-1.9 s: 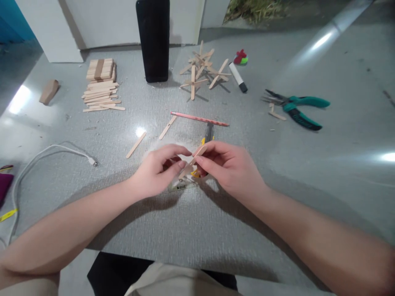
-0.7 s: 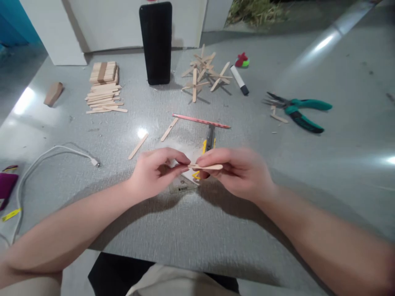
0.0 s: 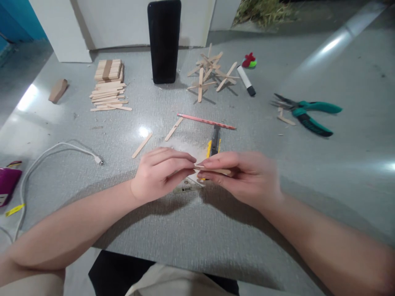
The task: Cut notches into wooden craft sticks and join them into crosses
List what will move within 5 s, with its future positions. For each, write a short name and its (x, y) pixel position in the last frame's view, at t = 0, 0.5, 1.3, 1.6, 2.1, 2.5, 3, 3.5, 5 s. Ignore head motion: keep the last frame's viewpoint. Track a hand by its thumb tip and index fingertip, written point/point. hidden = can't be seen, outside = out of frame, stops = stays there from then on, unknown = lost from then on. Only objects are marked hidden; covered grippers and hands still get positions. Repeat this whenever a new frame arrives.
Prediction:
yellow utility knife: (212, 149) (212, 149) (212, 149) (212, 149) (212, 149) (216, 152) (206, 155) (204, 157) (220, 142)
notched wooden craft stick: (201, 168) (198, 168) (198, 169) (199, 168) (195, 158) (175, 136) (168, 135) stops
left hand: (194, 171)/(195, 170) (191, 170)/(196, 174) (188, 173)/(196, 177) (191, 169)/(193, 172) (189, 163)/(186, 159) (176, 143)/(167, 148) (172, 142)/(163, 149) (177, 143)/(165, 149) (175, 142)/(165, 146)
right hand: (201, 176)/(201, 170) (197, 177)/(196, 175) (196, 178)/(198, 178) (197, 176)/(202, 174) (197, 166)/(203, 155) (216, 160)/(218, 137) (207, 168)/(202, 156) (204, 169)/(200, 158) (225, 155)/(214, 140)

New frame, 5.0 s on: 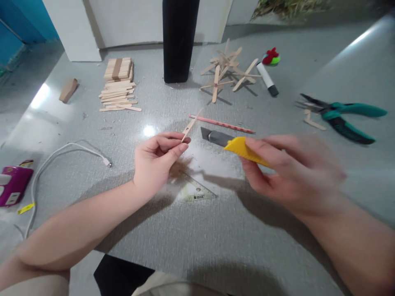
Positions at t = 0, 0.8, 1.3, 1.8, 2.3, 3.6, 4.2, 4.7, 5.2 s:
yellow utility knife: (244, 149) (231, 158) (235, 159) (241, 158) (244, 155) (268, 136) (255, 142) (246, 147) (236, 139)
notched wooden craft stick: (185, 138) (186, 139) (186, 136) (188, 136) (190, 136) (188, 139) (214, 169) (205, 169) (165, 133)
left hand: (191, 147)/(178, 150) (190, 148)/(181, 150) (191, 147)/(179, 147) (192, 148)/(180, 146) (194, 149)/(182, 148) (190, 144)/(181, 141) (211, 176)/(211, 163) (204, 174)/(206, 174) (170, 136)/(170, 135)
right hand: (245, 161)/(234, 146) (239, 167)/(223, 157) (234, 165)/(225, 152) (240, 163)/(232, 157) (244, 162)/(234, 163) (250, 150)/(253, 132) (231, 161)/(237, 153) (228, 161)/(231, 151) (236, 150)/(233, 141)

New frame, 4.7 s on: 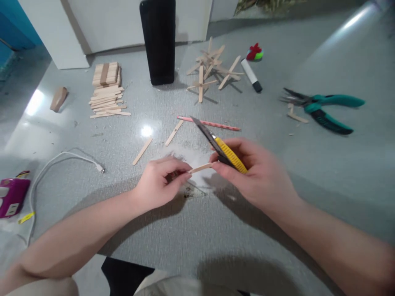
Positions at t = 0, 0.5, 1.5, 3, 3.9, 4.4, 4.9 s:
yellow utility knife: (223, 150) (219, 141) (227, 142) stops
notched wooden craft stick: (191, 171) (153, 138) (204, 138) (196, 147) stops
notched wooden craft stick: (174, 132) (174, 132) (167, 138) (188, 153) (189, 157) stops
left hand: (190, 175)/(192, 175) (158, 141)/(159, 139) (169, 147)/(166, 138) (183, 157)/(182, 153) (185, 158)/(184, 157) stops
right hand: (211, 162)/(214, 153) (222, 150)/(219, 140) (197, 147)/(198, 140) (197, 154)/(199, 147) (193, 156)/(196, 153) stops

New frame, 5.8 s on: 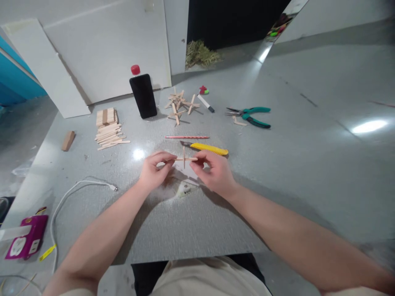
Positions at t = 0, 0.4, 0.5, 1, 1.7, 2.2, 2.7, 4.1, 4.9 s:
left hand: (176, 162)/(175, 158) (175, 164)/(174, 157) (176, 166)/(175, 158) (186, 171)/(186, 162) (180, 166)/(180, 162) (179, 164)/(178, 155) (180, 165)/(180, 160) stops
right hand: (190, 163)/(190, 159) (185, 169)/(185, 166) (185, 169)/(185, 166) (181, 173)/(186, 176) (188, 168)/(186, 165) (189, 168)/(188, 166) (188, 167)/(189, 163) (189, 166)/(188, 161) (187, 169)/(186, 161)

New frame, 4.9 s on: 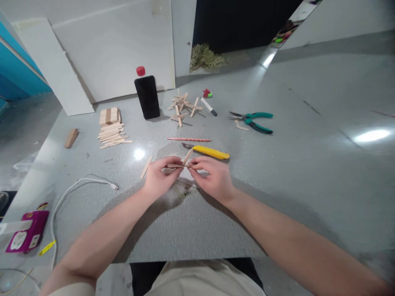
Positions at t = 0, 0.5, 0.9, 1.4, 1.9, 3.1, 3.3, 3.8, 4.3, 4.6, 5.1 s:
notched wooden craft stick: (186, 160) (187, 167) (186, 167) (179, 157) (184, 167) (186, 167) (186, 166) (185, 164) (187, 164) (186, 162) (185, 161)
notched wooden craft stick: (183, 166) (185, 167) (185, 167) (176, 161) (183, 170) (183, 169) stops
right hand: (188, 171)/(187, 163) (187, 172)/(185, 164) (187, 172)/(185, 165) (185, 168)/(184, 160) (187, 172)/(185, 170) (187, 171)/(184, 171) (188, 171)/(185, 171) (187, 170)/(184, 169) (187, 170)/(184, 169) (187, 169)/(184, 169) (184, 166)/(184, 163)

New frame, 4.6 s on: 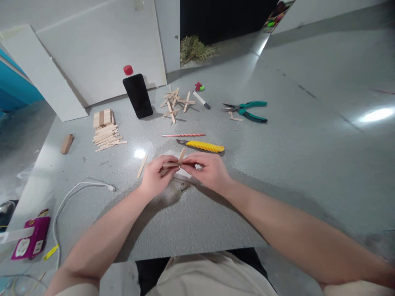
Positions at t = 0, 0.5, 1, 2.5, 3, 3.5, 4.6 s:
notched wooden craft stick: (180, 160) (179, 158) (173, 154) (168, 155) (167, 156) (169, 158) (170, 159)
notched wooden craft stick: (178, 164) (178, 163) (172, 158) (170, 159) (170, 161) (170, 163) (169, 160)
left hand: (178, 167)/(176, 161) (177, 165)/(177, 159) (171, 159)/(170, 154) (170, 162)/(168, 150) (171, 165)/(170, 153) (172, 165)/(170, 152) (150, 167)/(145, 161)
right hand: (181, 166)/(178, 166) (178, 164)/(179, 161) (175, 161)/(175, 154) stops

